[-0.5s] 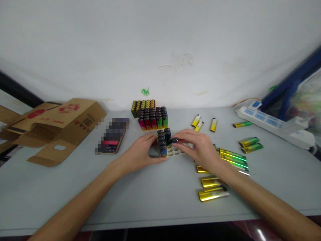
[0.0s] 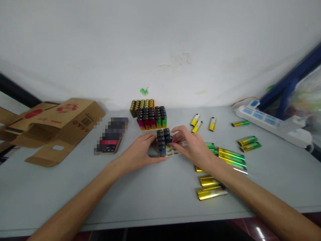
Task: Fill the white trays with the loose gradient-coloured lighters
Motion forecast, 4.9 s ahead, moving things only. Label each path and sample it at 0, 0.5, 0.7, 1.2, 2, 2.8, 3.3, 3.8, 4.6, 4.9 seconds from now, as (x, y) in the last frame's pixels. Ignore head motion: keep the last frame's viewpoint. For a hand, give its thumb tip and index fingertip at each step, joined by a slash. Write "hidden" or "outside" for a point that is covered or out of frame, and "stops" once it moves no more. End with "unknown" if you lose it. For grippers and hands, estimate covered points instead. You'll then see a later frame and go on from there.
blue-gold gradient lighter: (169, 141) (161, 136) stops
green-gold gradient lighter: (247, 140) (247, 140) (247, 140) (247, 140) (247, 140) (240, 134) (241, 133) (233, 130) (217, 126) (192, 117)
green-gold gradient lighter: (251, 147) (251, 147) (251, 147) (251, 147) (251, 147) (243, 138) (242, 137) (230, 138) (228, 137) (227, 137)
green-gold gradient lighter: (231, 152) (231, 152) (231, 152) (233, 152) (212, 130) stops
green-gold gradient lighter: (209, 145) (209, 145) (209, 145) (206, 144) (197, 130) stops
green-gold gradient lighter: (232, 157) (232, 157) (232, 157) (235, 157) (220, 135) stops
green-gold gradient lighter: (234, 163) (234, 163) (234, 163) (237, 163) (221, 141) stops
green-gold gradient lighter: hidden (206, 151) (206, 151) (206, 151) (199, 135) stops
silver-gold gradient lighter: (212, 193) (212, 193) (212, 193) (211, 186) (204, 161) stops
silver-gold gradient lighter: (211, 181) (211, 181) (211, 181) (212, 178) (208, 154) stops
silver-gold gradient lighter: (200, 168) (200, 168) (200, 168) (206, 167) (201, 147) stops
silver-gold gradient lighter: (205, 159) (205, 159) (205, 159) (203, 159) (200, 143) stops
left hand: (166, 158)/(163, 144) (166, 158)/(159, 147) (165, 157)/(157, 147) (162, 154)/(156, 143) (159, 152)/(154, 139) stops
right hand: (170, 144)/(169, 138) (193, 136)/(193, 134) (223, 145)/(220, 140) (206, 191)/(199, 162) (246, 142)/(232, 131) (236, 139)/(232, 123) (232, 137)/(231, 129) (225, 131)/(227, 137) (208, 130)/(203, 127) (190, 119)/(189, 117)

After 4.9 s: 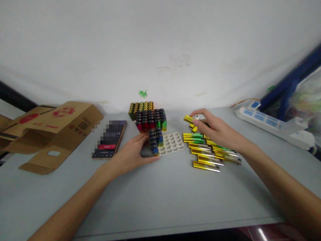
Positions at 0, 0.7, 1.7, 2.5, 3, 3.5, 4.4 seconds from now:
green-gold gradient lighter: (193, 121) (190, 128) (191, 133) (165, 147) (163, 145) stops
green-gold gradient lighter: (227, 143) (227, 143) (227, 143) (227, 143) (227, 143) (229, 141) (200, 132)
right hand: (190, 123)/(189, 120) (185, 126)/(188, 137) (188, 122)/(186, 138) (166, 151)/(165, 147) (174, 143)/(178, 139) (223, 142)/(237, 145) (197, 125)/(193, 131)

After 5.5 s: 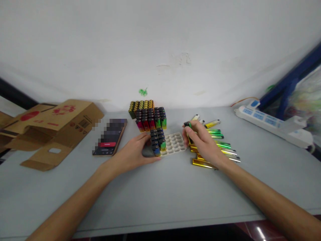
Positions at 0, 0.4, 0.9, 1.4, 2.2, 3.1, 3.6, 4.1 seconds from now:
green-gold gradient lighter: (189, 131) (168, 146) (165, 149) stops
green-gold gradient lighter: (213, 131) (213, 131) (213, 131) (213, 131) (209, 131) (200, 126) (201, 127) hidden
right hand: (184, 128)/(184, 132) (170, 147)/(168, 142) (167, 153)/(165, 148) (167, 153)/(169, 147) (216, 135)/(215, 133) (199, 115)/(198, 123) (191, 125)/(201, 139) unknown

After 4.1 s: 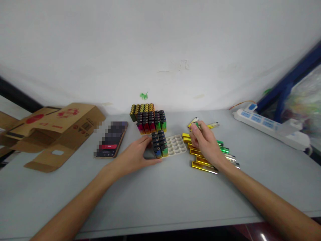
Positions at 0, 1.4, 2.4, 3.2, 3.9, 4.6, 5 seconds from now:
green-gold gradient lighter: (188, 136) (188, 137) (197, 132) (196, 125) (200, 133) (175, 141) (172, 141)

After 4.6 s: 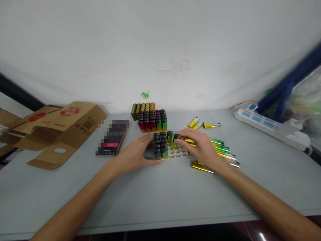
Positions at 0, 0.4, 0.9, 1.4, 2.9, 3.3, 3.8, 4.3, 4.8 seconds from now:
green-gold gradient lighter: (215, 141) (215, 141) (215, 141) (213, 140) (197, 127) (196, 133) (198, 134) (196, 133) (182, 142)
right hand: (176, 141)/(174, 139) (174, 141)/(171, 138) (172, 142)/(172, 140) (207, 132)/(207, 133) (193, 121)/(191, 125) (186, 128)/(194, 141) (193, 125)/(197, 140) (190, 124)/(193, 139) (179, 136)/(180, 136)

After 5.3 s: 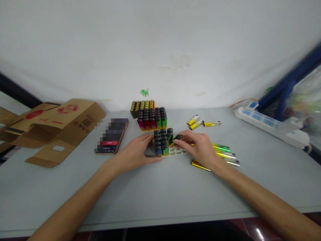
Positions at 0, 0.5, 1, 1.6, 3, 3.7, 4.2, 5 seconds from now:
green-gold gradient lighter: (221, 147) (221, 147) (221, 147) (212, 138) (198, 134) (185, 133) (176, 142) (172, 144)
green-gold gradient lighter: (193, 139) (193, 139) (193, 139) (193, 139) (193, 139) (193, 139) (193, 139) (191, 133)
right hand: (173, 141)/(177, 142) (170, 144)/(171, 142) (197, 135)/(199, 135) (217, 141)/(219, 141) (189, 133)/(197, 142) (181, 138)/(179, 135) (175, 147)/(172, 139) (190, 138)/(188, 136)

